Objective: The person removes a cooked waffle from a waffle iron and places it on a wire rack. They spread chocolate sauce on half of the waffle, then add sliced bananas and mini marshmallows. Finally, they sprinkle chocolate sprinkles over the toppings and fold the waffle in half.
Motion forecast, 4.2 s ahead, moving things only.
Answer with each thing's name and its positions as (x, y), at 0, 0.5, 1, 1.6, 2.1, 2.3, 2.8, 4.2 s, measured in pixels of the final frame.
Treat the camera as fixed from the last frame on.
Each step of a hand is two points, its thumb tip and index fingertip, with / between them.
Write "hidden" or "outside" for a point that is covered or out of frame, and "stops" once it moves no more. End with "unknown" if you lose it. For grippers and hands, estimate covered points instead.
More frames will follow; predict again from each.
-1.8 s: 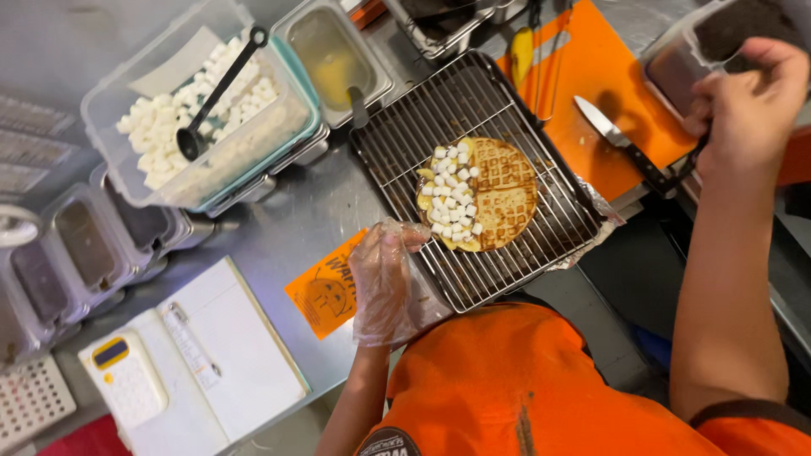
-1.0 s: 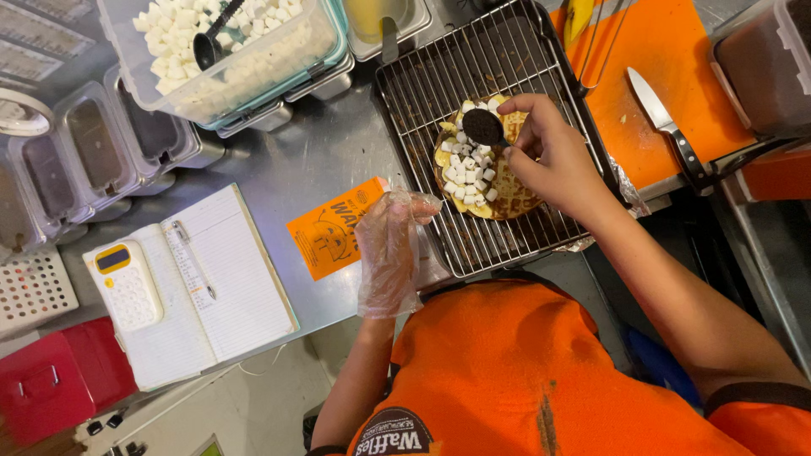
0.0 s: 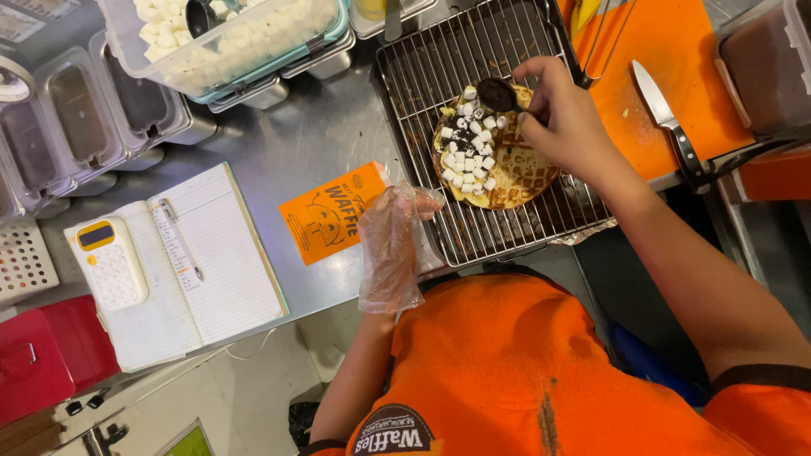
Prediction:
small black measuring scoop: (516, 106) (524, 93) (528, 84) (514, 95) (495, 117) (494, 135) (498, 155) (493, 146)
left hand: (401, 192)/(435, 205) (409, 192)/(439, 205) (403, 192)/(436, 205) (404, 192)/(435, 204) (381, 171)/(402, 116) (386, 164)/(399, 107) (405, 170)/(415, 125) (422, 186)/(413, 145)
right hand: (523, 119)/(514, 83) (534, 103)/(528, 66) (537, 97)/(529, 63) (527, 110)/(519, 75) (505, 126)/(493, 90) (507, 146)/(492, 111) (516, 171)/(497, 140) (503, 158)/(488, 127)

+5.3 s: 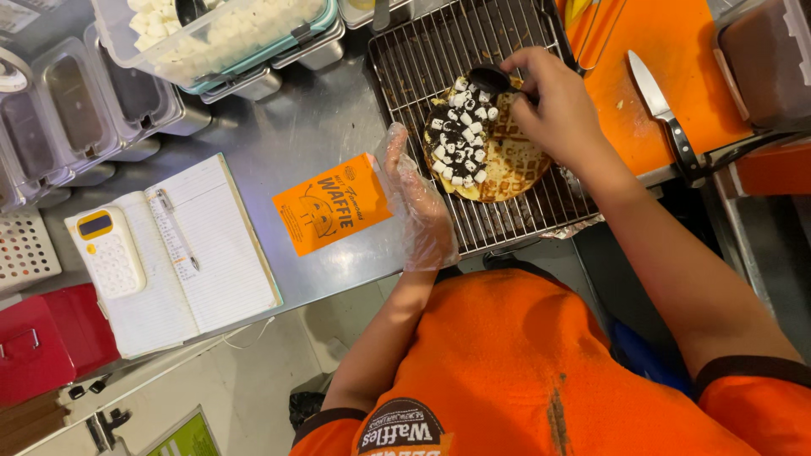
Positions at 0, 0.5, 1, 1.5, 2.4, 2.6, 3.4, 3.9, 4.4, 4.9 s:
small black measuring scoop: (509, 87) (488, 85) (523, 105) (514, 111) (518, 93) (499, 142) (490, 180) (483, 157) (480, 112) (510, 109)
left hand: (415, 178)/(402, 143) (410, 179)/(398, 143) (419, 179)/(400, 151) (406, 176)/(401, 141) (402, 180)/(399, 145) (399, 181)/(398, 146) (438, 214)/(421, 188) (419, 186)/(414, 152) (414, 187)/(405, 157) (419, 162)/(417, 127)
right hand: (518, 95)/(514, 56) (497, 98)/(487, 57) (534, 120)/(524, 83) (523, 123)/(515, 86) (526, 107)/(523, 60) (511, 155)/(500, 117) (504, 193)/(490, 165) (492, 173)/(479, 144) (503, 125)/(485, 100) (530, 119)/(524, 111)

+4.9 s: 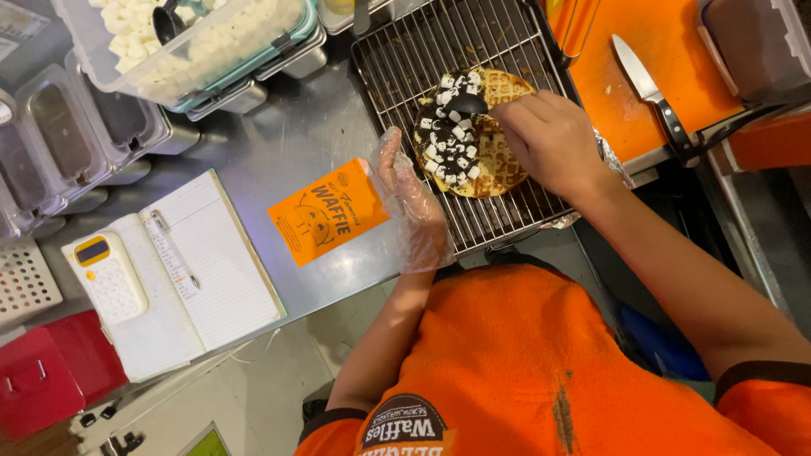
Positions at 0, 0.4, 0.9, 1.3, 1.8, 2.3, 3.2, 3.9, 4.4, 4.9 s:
round waffle with marshmallow topping: (478, 133) (478, 133) (478, 133) (478, 133) (478, 133) (493, 142) (497, 136) (483, 135) (473, 134) (462, 130)
metal tongs with slotted tips: (578, 22) (578, 22) (578, 22) (578, 22) (578, 22) (597, 8) (598, 234) (561, 227) (521, 203) (492, 202)
left hand: (400, 171)/(396, 136) (405, 163)/(402, 131) (439, 56)/(429, 72) (506, 43)/(483, 62) (506, 23)/(485, 64) outside/(490, 69) (384, 52)/(410, 49) (443, 130)/(444, 95) (449, 134)/(450, 94) (435, 113)/(426, 72)
right hand: (507, 119)/(500, 112) (529, 121)/(523, 109) outside unknown

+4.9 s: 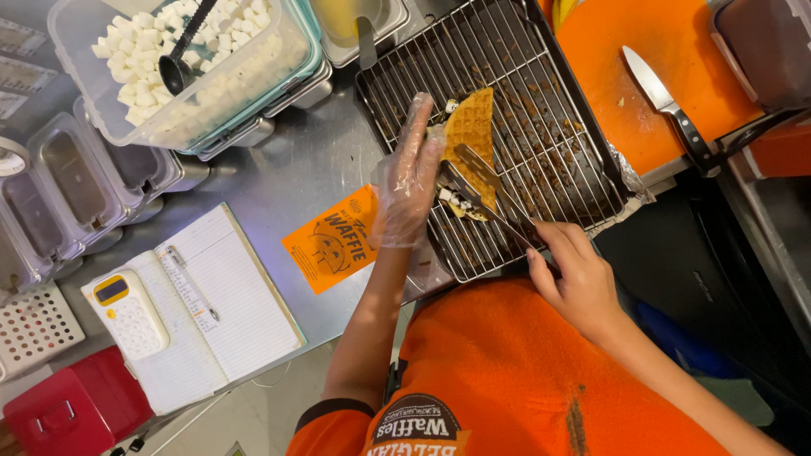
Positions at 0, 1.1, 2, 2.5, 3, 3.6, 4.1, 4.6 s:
round waffle with marshmallow topping: (466, 153) (466, 155) (465, 158) (452, 155) (449, 151) (462, 147) stops
metal tongs with slotted tips: (502, 212) (516, 229) (551, 226) (495, 226) (518, 228) (576, 226) (562, 209) (549, 198)
left hand: (438, 139)/(426, 97) (458, 134)/(458, 90) (474, 130)/(460, 83) (448, 127)/(437, 101) (474, 128)/(473, 99) (466, 168)/(488, 117) (468, 179)/(479, 140) (460, 178)/(476, 141)
right hand: (531, 250)/(536, 223) (546, 261)/(541, 248) (597, 234)/(585, 240) (525, 228)/(515, 236) (552, 249)/(540, 237) (608, 267)/(606, 239) (591, 255)/(594, 223) (595, 253)/(601, 219)

